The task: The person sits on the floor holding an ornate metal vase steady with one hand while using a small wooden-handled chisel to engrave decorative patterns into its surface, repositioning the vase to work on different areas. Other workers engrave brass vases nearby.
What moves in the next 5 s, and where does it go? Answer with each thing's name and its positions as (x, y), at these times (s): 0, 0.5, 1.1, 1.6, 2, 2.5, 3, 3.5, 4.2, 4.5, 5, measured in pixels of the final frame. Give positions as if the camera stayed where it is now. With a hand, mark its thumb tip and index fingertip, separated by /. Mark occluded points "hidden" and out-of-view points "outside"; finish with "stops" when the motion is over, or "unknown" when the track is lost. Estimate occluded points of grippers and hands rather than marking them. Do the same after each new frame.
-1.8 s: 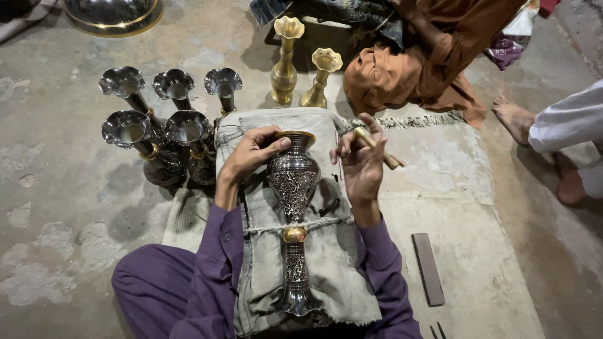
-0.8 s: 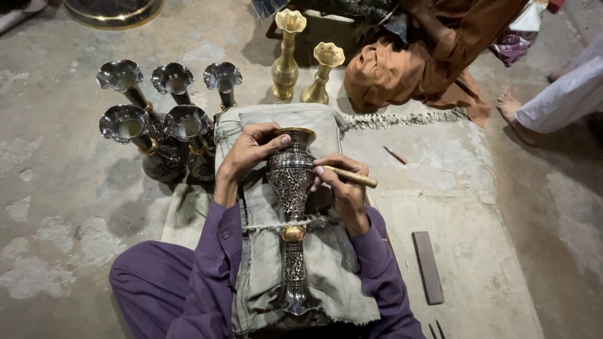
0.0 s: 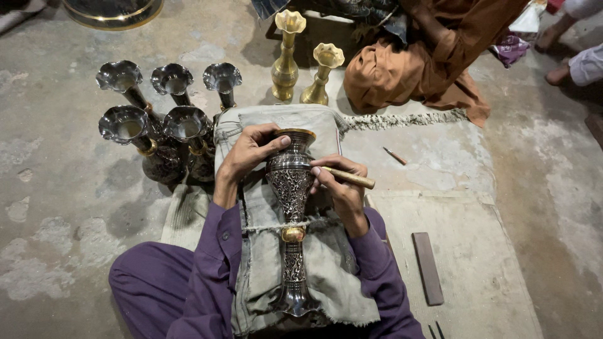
small chisel with pale wooden handle: (342, 175) (342, 175) (340, 176) (351, 171) (340, 157) stops
right hand: (317, 168)/(312, 164) (315, 169)/(311, 163) (313, 169)/(309, 163) (330, 161)/(322, 156) (325, 148)/(321, 142) (323, 144)/(319, 137) (320, 143)/(318, 136) (319, 144)/(317, 138) (324, 144)/(321, 136) (322, 144)/(320, 138) (322, 145)/(320, 142)

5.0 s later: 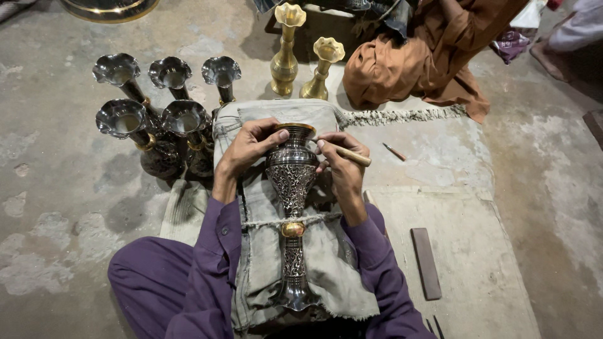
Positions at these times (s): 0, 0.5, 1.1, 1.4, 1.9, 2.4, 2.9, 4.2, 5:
small chisel with pale wooden handle: (340, 151) (337, 150) (336, 149) (334, 147) (331, 147) (328, 146) (325, 147) (329, 146) (334, 149)
left hand: (285, 135)/(290, 134) (284, 136)/(289, 136) (284, 135)/(289, 136) (284, 135)/(289, 136) (283, 133)/(289, 135) (276, 123)/(288, 130) stops
right hand: (321, 141)/(320, 137) (317, 141)/(316, 137) (316, 140)/(315, 135) (313, 142)/(312, 135) (310, 141)/(309, 135) (307, 140)/(306, 134) (304, 142)/(303, 134) (308, 139)/(307, 134) (314, 140)/(312, 135)

